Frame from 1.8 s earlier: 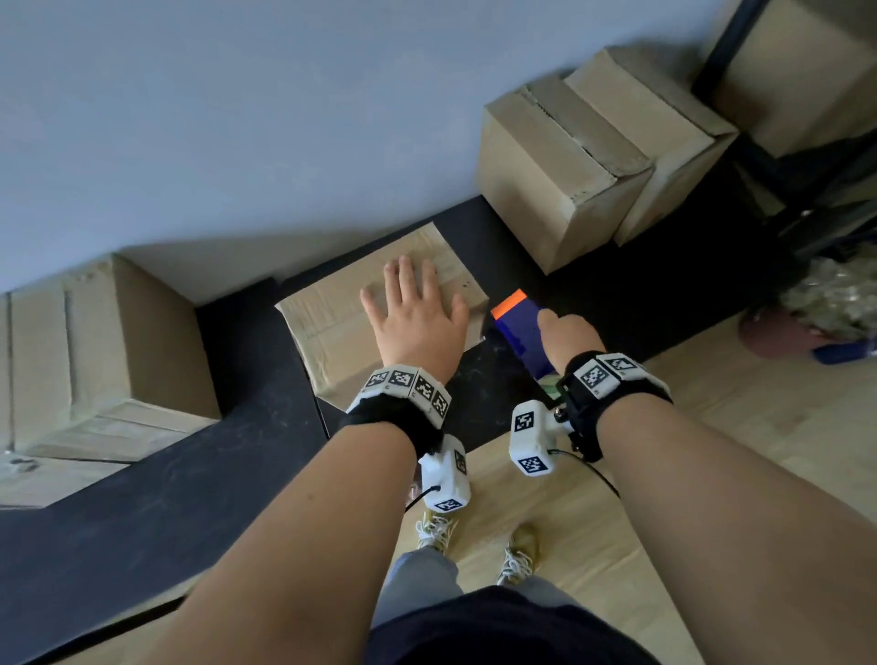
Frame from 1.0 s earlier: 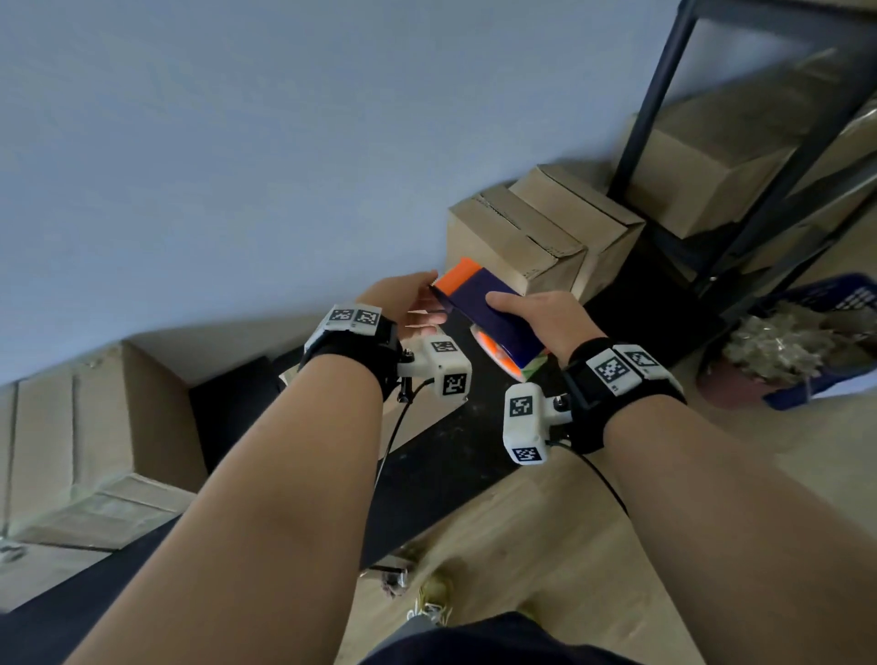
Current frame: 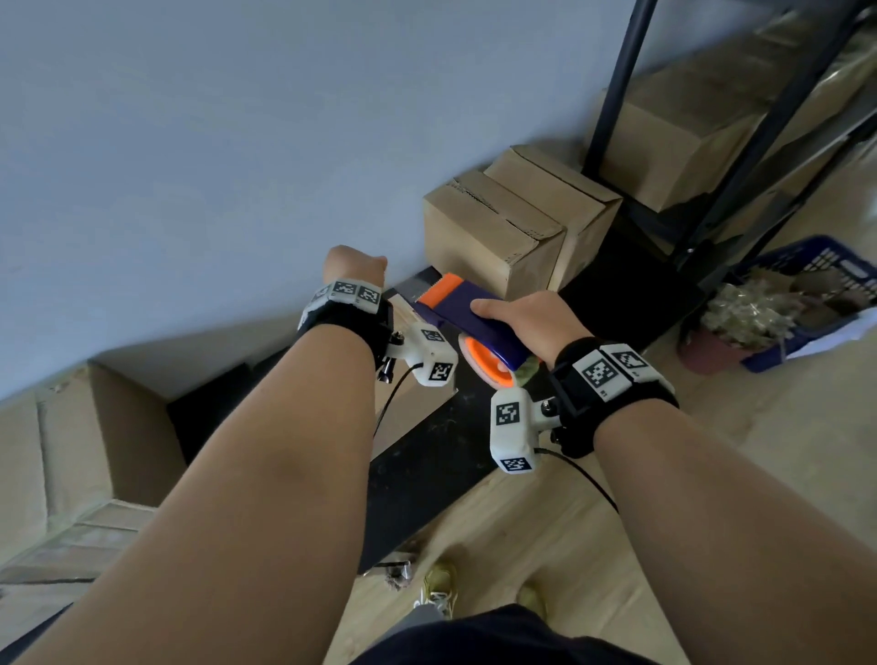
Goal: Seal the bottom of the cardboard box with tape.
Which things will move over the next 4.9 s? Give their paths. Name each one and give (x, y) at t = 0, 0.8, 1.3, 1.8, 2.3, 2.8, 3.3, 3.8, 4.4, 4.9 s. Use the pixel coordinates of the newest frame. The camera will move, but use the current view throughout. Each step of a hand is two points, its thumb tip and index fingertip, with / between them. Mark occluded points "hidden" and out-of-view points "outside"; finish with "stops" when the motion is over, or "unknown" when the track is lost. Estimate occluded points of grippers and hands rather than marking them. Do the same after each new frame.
orange and blue tape dispenser: (477, 326) (477, 349) (475, 350) (483, 351) (510, 368) (503, 380) (522, 385) (511, 381) (524, 388) (504, 362)
small cardboard box: (400, 384) (400, 384) (385, 364) (381, 379) (400, 375) (395, 376) (394, 372) (393, 370) (387, 366) (380, 361)
left hand: (380, 255)/(375, 261) (392, 295)/(383, 304) (385, 296)/(387, 288) (425, 387)/(404, 300) (424, 377)/(397, 294) (426, 356)/(399, 299) (436, 332)/(396, 299) stops
right hand: (471, 305)/(488, 330) (477, 330)/(491, 353) (473, 331)/(488, 352) (473, 331)/(490, 351) (494, 347)/(508, 366) (487, 360)/(501, 380) (508, 367)/(517, 388) (493, 361)/(510, 375) (508, 368)/(517, 380) (498, 391)/(501, 374)

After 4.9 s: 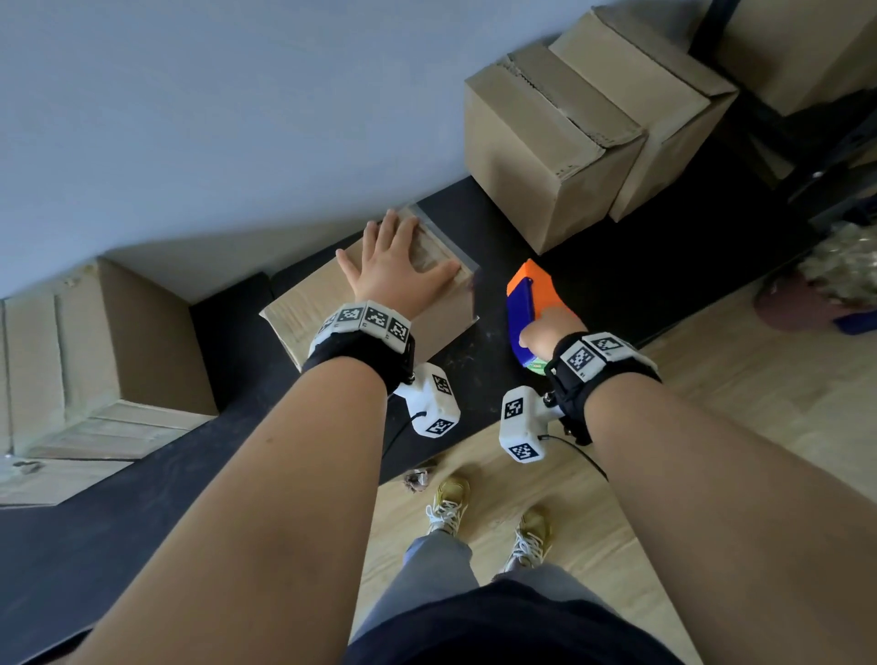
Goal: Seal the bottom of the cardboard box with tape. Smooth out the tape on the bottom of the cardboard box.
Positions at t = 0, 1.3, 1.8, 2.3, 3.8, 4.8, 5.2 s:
orange and blue tape dispenser: (533, 304) (522, 332) stops
small cardboard box: (373, 293) (381, 282) (389, 287) stops
left hand: (453, 259)/(415, 215) (438, 348)/(456, 308) (331, 388)/(350, 333) (326, 380)/(335, 356) (354, 376)/(336, 381) (372, 370)/(346, 344) (333, 376)/(337, 372)
right hand: (524, 333)/(532, 314) (484, 260)/(466, 235) (477, 311)/(441, 305) (462, 347)/(432, 325) (421, 351)/(432, 332) (456, 338)/(433, 327) (455, 337)/(433, 325)

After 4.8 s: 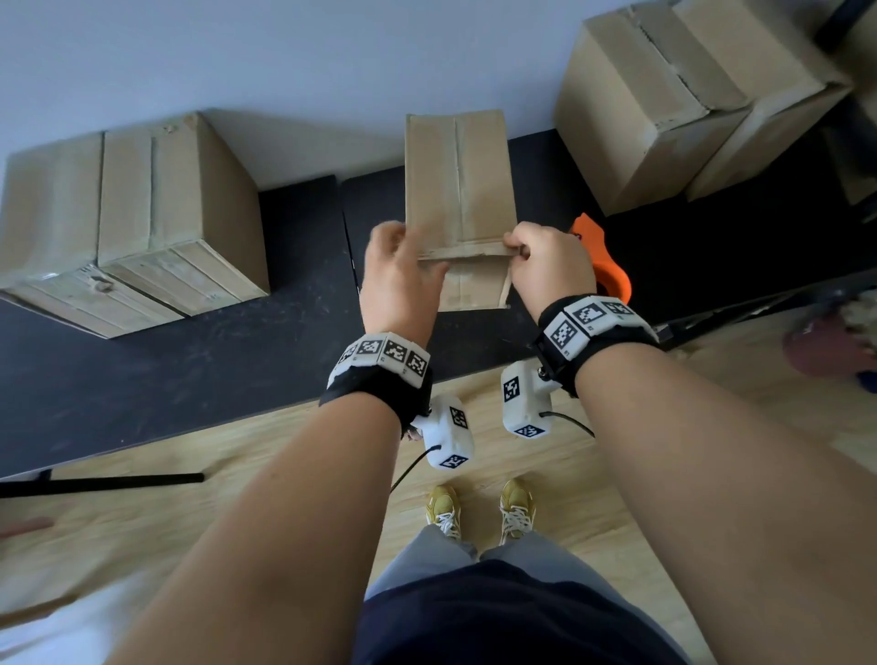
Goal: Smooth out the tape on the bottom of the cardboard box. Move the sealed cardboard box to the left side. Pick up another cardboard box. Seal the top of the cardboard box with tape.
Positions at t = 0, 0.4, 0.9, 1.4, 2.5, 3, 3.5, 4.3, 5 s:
orange and blue tape dispenser: (600, 261) (600, 261) (600, 261) (600, 261) (600, 261) (600, 247) (645, 249) (780, 186) (783, 94)
small cardboard box: (459, 208) (459, 209) (446, 213) (303, 210) (263, 198) stops
small cardboard box: (648, 106) (648, 106) (648, 106) (648, 106) (648, 106) (648, 106) (648, 106) (611, 119) (522, 180)
left hand: (442, 264)/(424, 234) (403, 262)/(406, 262) (398, 247)/(390, 265) (230, 239)/(234, 262) (401, 221)/(404, 196) (500, 236)/(511, 210) (590, 189)/(597, 162) (625, 166)/(684, 106) (613, 169)/(597, 158)
right hand: (527, 253)/(506, 240) (526, 253)/(506, 239) (493, 229)/(507, 218) (332, 220)/(335, 217) (525, 244)/(527, 231) (556, 274)/(585, 232) (636, 247)/(635, 270) (768, 169)/(753, 209) (721, 80)/(747, 138)

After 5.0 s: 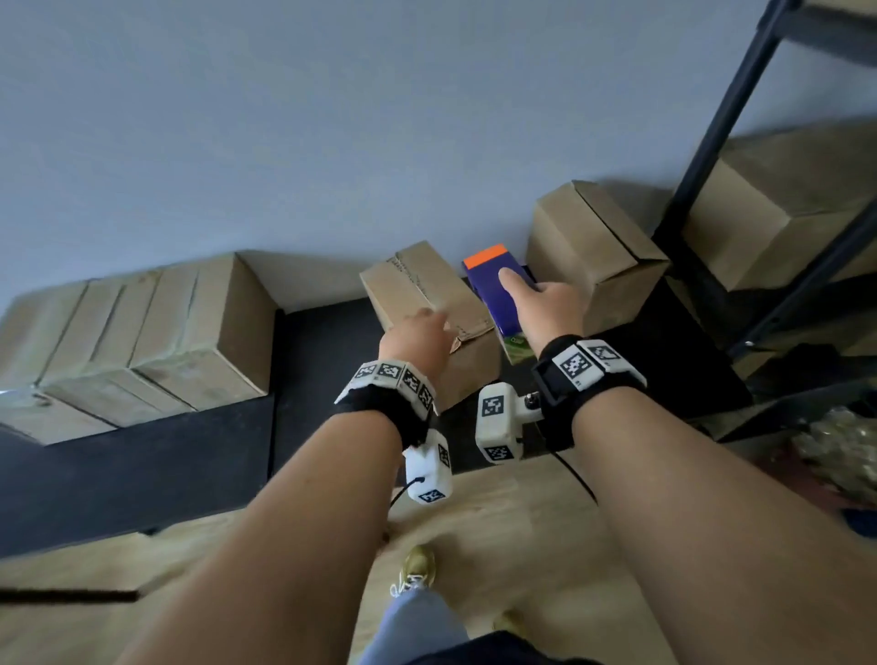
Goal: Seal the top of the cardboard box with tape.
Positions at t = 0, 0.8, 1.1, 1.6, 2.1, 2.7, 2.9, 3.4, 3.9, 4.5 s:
orange and blue tape dispenser: (499, 293) (445, 269) (440, 272) (451, 281) (433, 283) (434, 298) (434, 298) (434, 295) (430, 291) (464, 334)
small cardboard box: (432, 318) (453, 347) (453, 347) (453, 347) (453, 347) (453, 347) (453, 347) (447, 342) (446, 339) (448, 333)
left hand: (449, 325)/(446, 314) (401, 242)/(405, 258) (403, 266)/(407, 271) (375, 224)/(377, 235) (380, 229)/(377, 242) (388, 261)/(375, 265) (387, 270)/(389, 268) (393, 264)/(409, 256) (395, 281)/(415, 260) (390, 283)/(413, 259)
right hand: (499, 271)/(522, 312) (449, 246)/(454, 269) (448, 246)/(454, 269) (458, 250)/(471, 285) (435, 258)/(452, 280) (437, 276)/(454, 299) (438, 276)/(456, 298) (434, 272)/(453, 292) (433, 271)/(452, 288) (466, 308)/(485, 324)

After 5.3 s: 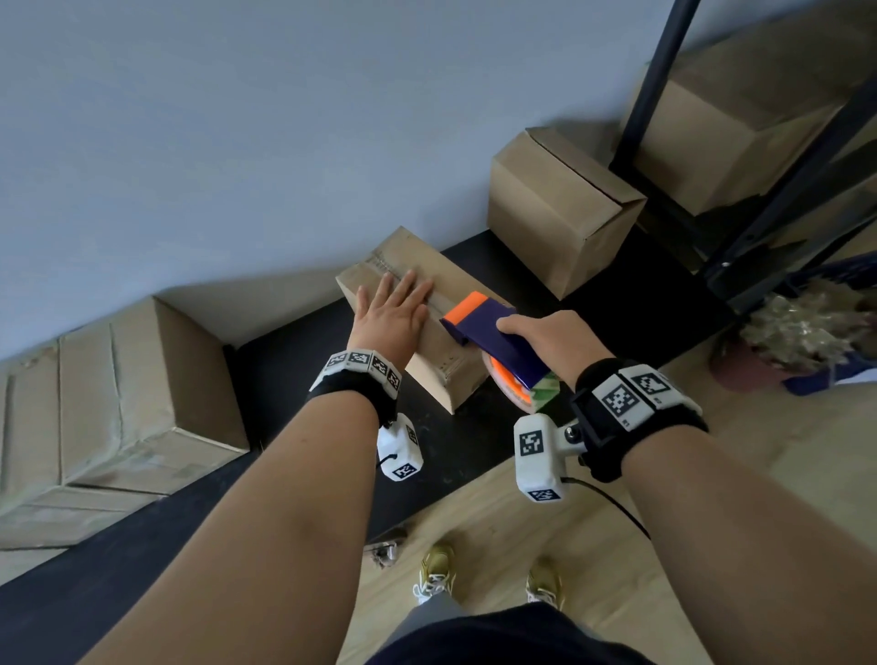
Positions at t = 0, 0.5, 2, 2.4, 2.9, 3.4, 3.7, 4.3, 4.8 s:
orange and blue tape dispenser: (500, 346) (531, 365) (557, 389) (537, 387) (527, 380) (520, 419) (539, 388) (550, 371) (552, 345)
small cardboard box: (425, 318) (428, 318) (430, 313) (429, 313) (430, 307) (434, 308) (431, 312) (431, 320) (413, 349)
left hand: (421, 303)/(428, 275) (429, 304)/(428, 273) (467, 340)/(462, 295) (467, 354)/(464, 297) (475, 330)/(463, 295) (474, 330)/(465, 295) (481, 331)/(460, 297) (444, 328)/(434, 280) (475, 361)/(426, 324)
right hand: (499, 322)/(519, 344) (532, 338)/(548, 352) (555, 367)/(574, 385) (531, 365)/(554, 391) (522, 364)/(543, 389) (519, 386)/(538, 402) (537, 357)/(553, 374) (551, 344)/(564, 359) (553, 319)/(565, 341)

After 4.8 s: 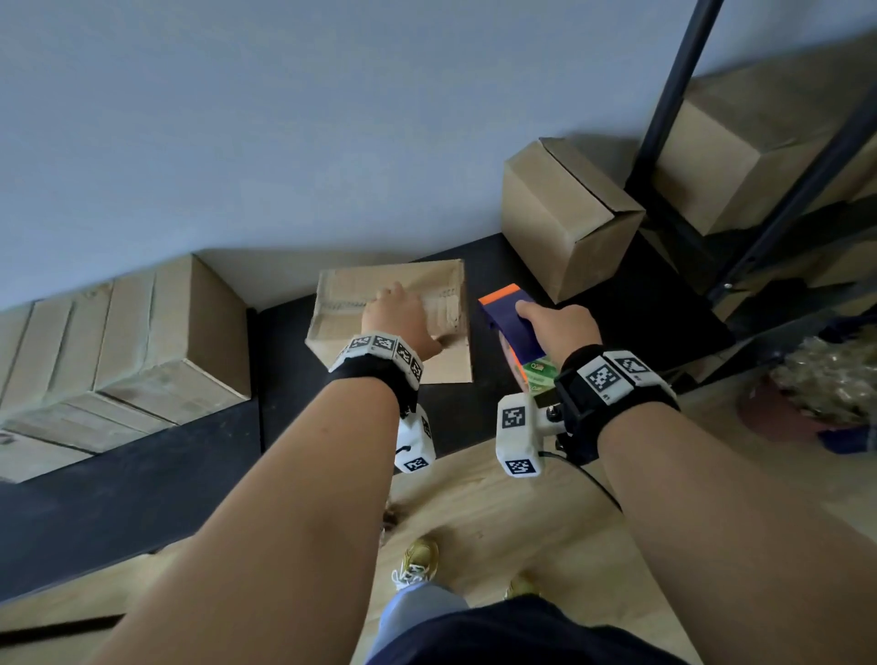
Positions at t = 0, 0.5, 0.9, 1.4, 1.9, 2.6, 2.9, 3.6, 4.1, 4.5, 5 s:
orange and blue tape dispenser: (518, 332) (508, 307) (490, 308) (489, 312) (487, 312) (502, 312) (510, 315) (500, 310) stops
small cardboard box: (392, 319) (397, 322) (411, 330) (411, 330) (411, 330) (411, 330) (411, 330) (411, 330) (411, 330) (406, 315) (402, 317)
left hand: (449, 340)/(412, 302) (440, 308)/(412, 298) (450, 255)/(451, 287) (442, 262)/(448, 293) (440, 301)/(443, 308) (436, 283)/(444, 288) (415, 222)/(415, 227) (432, 238)/(429, 242) (431, 263)/(428, 252) (437, 249)/(441, 249) (437, 267)/(442, 256)
right hand: (518, 306)/(533, 330) (507, 276)/(525, 317) (492, 278)/(511, 318) (491, 281)/(508, 321) (490, 280)/(511, 324) (501, 282)/(517, 321) (511, 284)/(526, 312) (496, 279)/(526, 304) stops

